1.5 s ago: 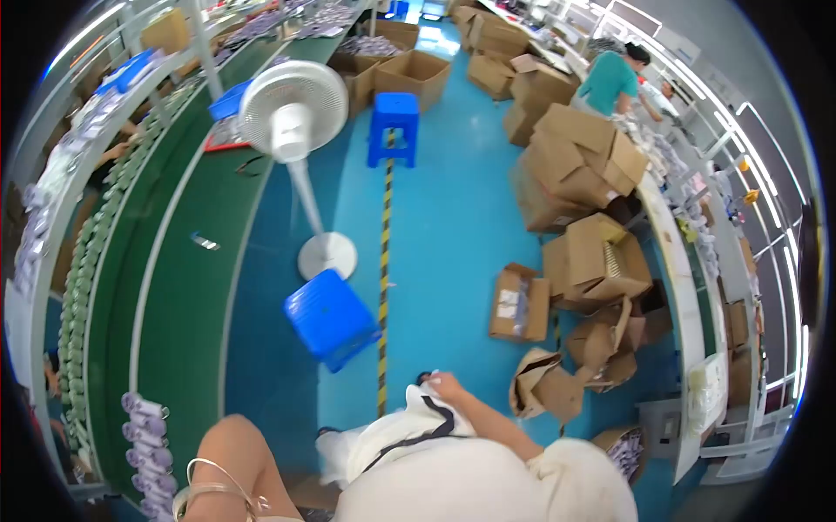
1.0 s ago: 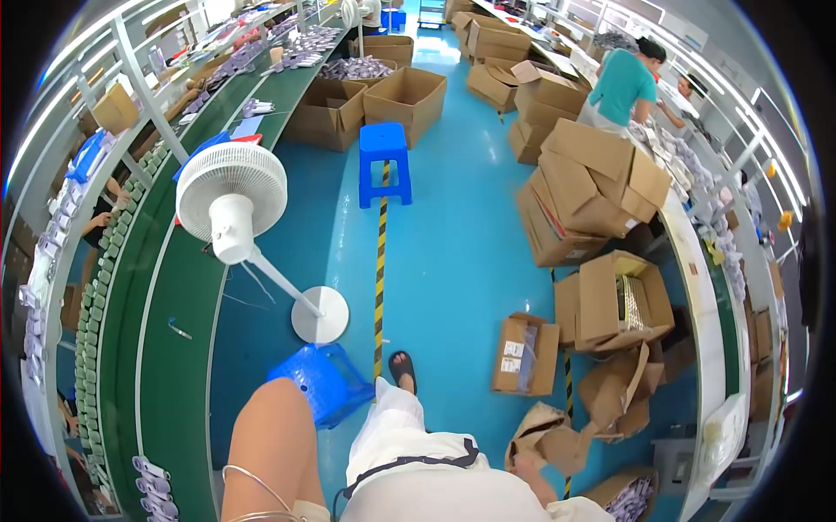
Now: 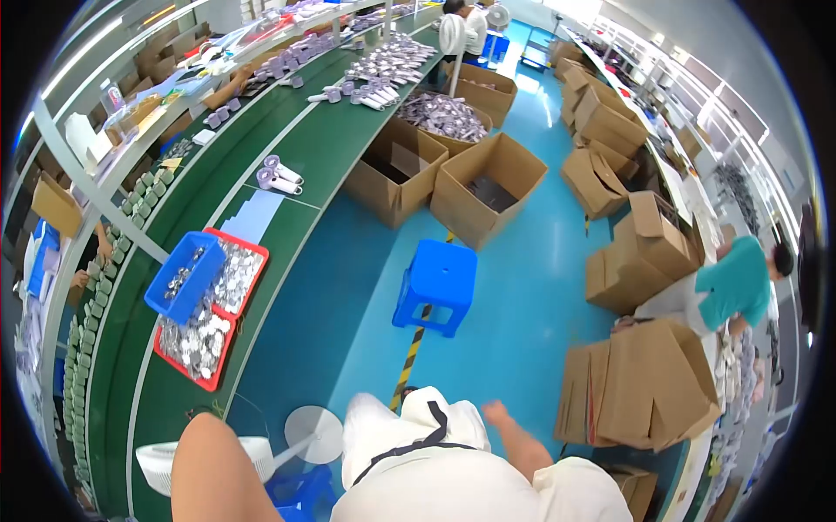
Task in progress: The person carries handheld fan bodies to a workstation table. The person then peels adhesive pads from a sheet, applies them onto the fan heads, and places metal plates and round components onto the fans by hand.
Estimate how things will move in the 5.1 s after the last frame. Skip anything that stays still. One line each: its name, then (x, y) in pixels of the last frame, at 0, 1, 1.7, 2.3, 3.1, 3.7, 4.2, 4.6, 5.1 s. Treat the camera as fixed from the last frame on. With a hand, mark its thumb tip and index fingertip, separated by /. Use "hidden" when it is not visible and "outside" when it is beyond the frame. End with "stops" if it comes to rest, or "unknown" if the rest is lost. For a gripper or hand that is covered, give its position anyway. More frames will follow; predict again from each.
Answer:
lilac handheld fan with silver cap: hidden (364, 93) (355, 104) (342, 126) (444, 302) (503, 400) outside outside outside
lilac handheld fan with silver cap: hidden (372, 87) (367, 92) (354, 112) (418, 285) (477, 417) outside outside outside
lilac handheld fan with silver cap: hidden (379, 81) (376, 84) (379, 96) (308, 255) (369, 481) outside outside outside
lilac handheld fan with silver cap: hidden (386, 78) (383, 77) (383, 87) (285, 249) (348, 499) outside outside outside
left hand: outside (348, 125)/(342, 120) (378, 106)/(364, 107) (365, 129)/(351, 129) (417, 275)/(431, 294) (460, 393)/(487, 402) (510, 517)/(526, 519) outside outside
right hand: (479, 410)/(481, 409) (396, 114)/(401, 109) (380, 103)/(386, 96) (389, 114)/(389, 105) (322, 248)/(298, 254) (369, 453)/(352, 467) outside outside outside

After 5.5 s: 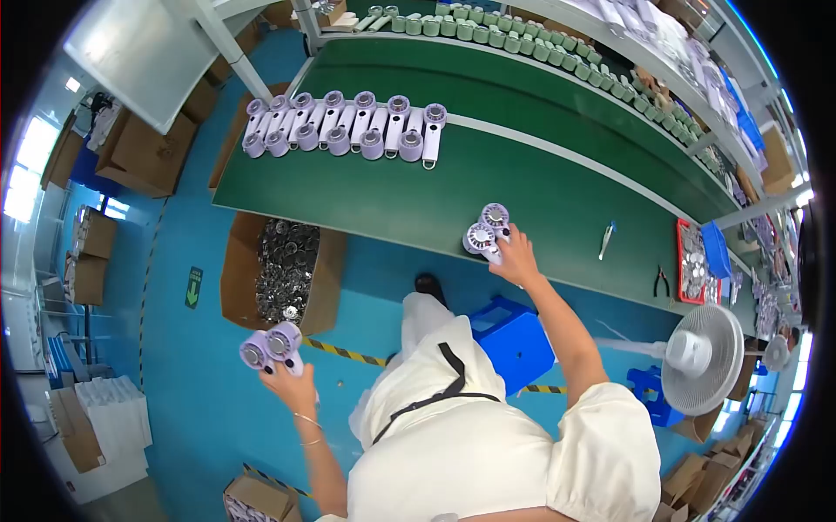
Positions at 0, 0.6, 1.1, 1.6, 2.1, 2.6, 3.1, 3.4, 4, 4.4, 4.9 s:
lilac handheld fan with silver cap: (260, 359) (293, 334) (305, 337) (303, 317) (318, 247) (374, 195) (423, 164) (382, 187) (360, 199) (380, 192) (424, 167)
lilac handheld fan with silver cap: (286, 351) (315, 314) (325, 315) (326, 298) (347, 236) (404, 194) (495, 175) (522, 195) (513, 168) (494, 154) (487, 152)
lilac handheld fan with silver cap: (485, 244) (484, 168) (471, 152) (498, 166) (472, 147) stops
lilac handheld fan with silver cap: (499, 226) (462, 155) (448, 145) stops
left hand: (306, 369)/(278, 356) (338, 326)/(307, 327) (350, 325)/(321, 332) (349, 311)/(320, 313) (365, 257)/(336, 246) (415, 218)/(393, 201) (456, 193)/(440, 181) (413, 216)/(403, 201) (396, 223)/(386, 213) (407, 220)/(402, 206) (439, 201)/(442, 182)
right hand: (494, 268)/(499, 244) (483, 166)/(478, 167) (468, 149)/(466, 151) (507, 173)/(501, 162) (460, 146)/(481, 157) (435, 194)/(437, 197) (496, 180)/(494, 177) (532, 196)/(522, 194) (506, 203)/(507, 178) (495, 183)/(489, 163) (467, 175)/(467, 170)

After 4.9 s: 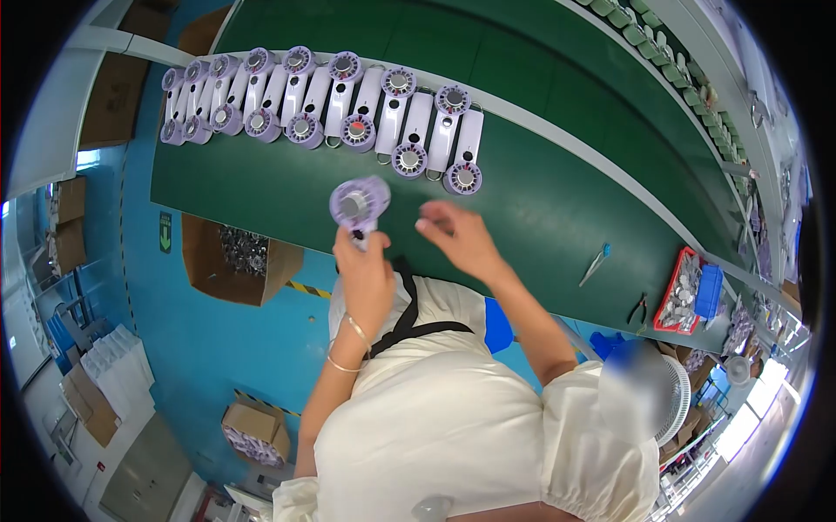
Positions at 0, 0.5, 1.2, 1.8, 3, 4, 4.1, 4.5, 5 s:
lilac handheld fan with silver cap: (358, 222) (513, 175) (495, 141) (495, 148) (495, 148) hidden hidden hidden hidden
left hand: (379, 261)/(384, 239) (499, 227)/(507, 205) (321, 318)/(319, 318) (279, 294)/(289, 298) (397, 397)/(395, 390) (549, 383)/(548, 378) (562, 389)/(562, 384) (630, 341)/(627, 340) (691, 332)/(695, 326)
right hand: (423, 224)/(427, 205) (511, 182)/(513, 174) (497, 135)/(498, 137) (450, 290)/(477, 290) (347, 428)/(349, 427) (544, 423)/(542, 423) (596, 408)/(595, 406) (650, 355)/(649, 352) (636, 336)/(635, 329)

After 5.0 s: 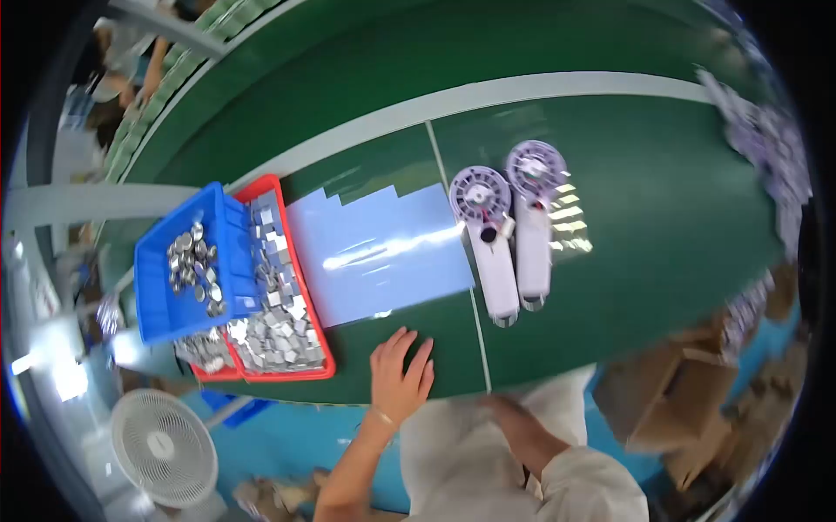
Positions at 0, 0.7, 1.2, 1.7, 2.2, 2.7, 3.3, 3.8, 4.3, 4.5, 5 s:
spiked round metal plate: hidden hidden hidden hidden hidden hidden hidden (246, 352) (507, 250) (558, 157) (534, 176)
spiked round metal plate: hidden hidden hidden hidden hidden hidden hidden hidden (429, 267) (522, 299) hidden
left hand: (427, 362)/(427, 340) (425, 365)/(421, 339) (428, 362)/(422, 337) (465, 372)/(462, 347) (514, 319)/(523, 296) (266, 386)/(245, 397) (217, 324)/(216, 326) (226, 356)/(231, 347) (478, 261)/(448, 256) (549, 304)/(514, 295) (555, 291)/(531, 294)
right hand: (467, 371)/(470, 357) (469, 357)/(463, 345) (491, 326)/(482, 311) (548, 436)/(530, 423) (537, 149)/(524, 131) (571, 138)/(554, 120) (569, 135)/(553, 121) (581, 161)/(580, 136) (516, 229)/(481, 192) (570, 153)/(557, 126) (547, 172)/(541, 154)

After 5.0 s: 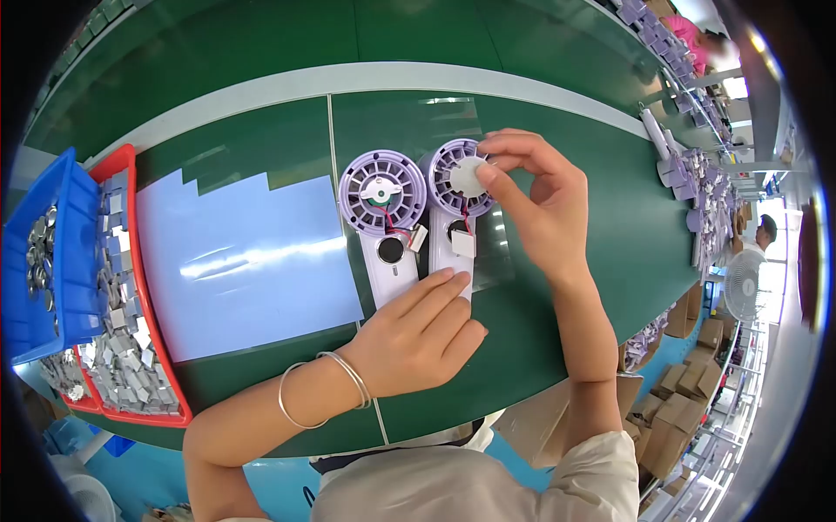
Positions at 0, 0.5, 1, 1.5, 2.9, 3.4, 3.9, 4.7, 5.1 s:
spiked round metal plate: hidden hidden hidden (428, 327) (385, 195) stops
left hand: (475, 327)/(446, 332) (476, 323)/(446, 333) (472, 320)/(448, 332) (475, 326)/(435, 319) (411, 320)/(407, 294) (411, 321)/(409, 295) (410, 322)/(413, 298) (444, 352)/(466, 314) (437, 348)/(463, 318)
right hand: (483, 174)/(480, 150) (475, 173)/(471, 149) (464, 176)/(462, 155) (515, 164)/(522, 127) (401, 182)/(382, 161) (404, 198)/(388, 162) (396, 198)/(392, 158) (187, 205)/(187, 163) (181, 198)/(181, 175)

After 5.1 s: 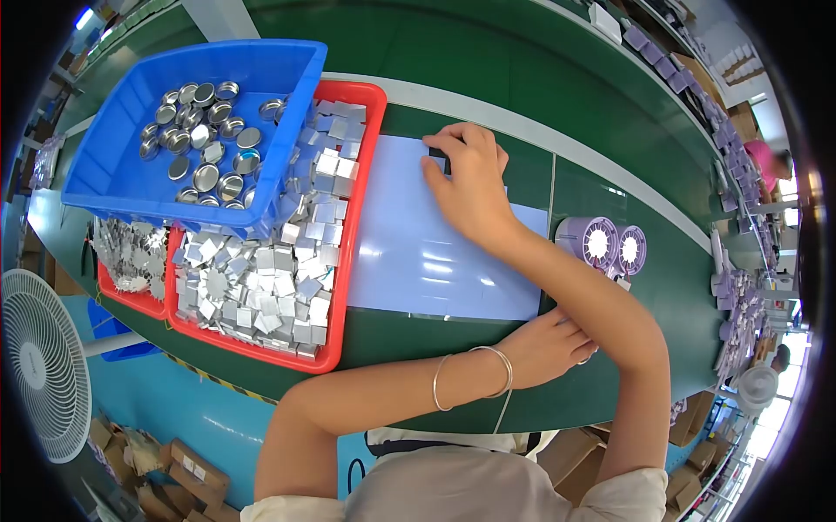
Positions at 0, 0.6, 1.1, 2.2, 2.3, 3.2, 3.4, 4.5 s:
lilac fan body with exposed wires: (624, 273) (624, 273) (624, 273) (613, 278) (611, 278) (631, 290) stops
small blue adhesive pad: (436, 153) (429, 160) (667, 231) (652, 251) (651, 252) (654, 280) (635, 287) (662, 246)
left hand: (568, 357)/(590, 340) (569, 356)/(590, 339) (572, 365)/(601, 334) (588, 358)/(600, 332) (588, 359)/(599, 332) (615, 332)/(624, 283) (631, 297)/(632, 278) (599, 352)/(620, 338)
right hand: (426, 165)/(430, 147) (435, 163)/(434, 156) (671, 236)/(677, 222) (657, 250)/(665, 237) (658, 250)/(666, 237) (657, 282)/(671, 269) (644, 296)/(656, 282) (665, 253)/(663, 253)

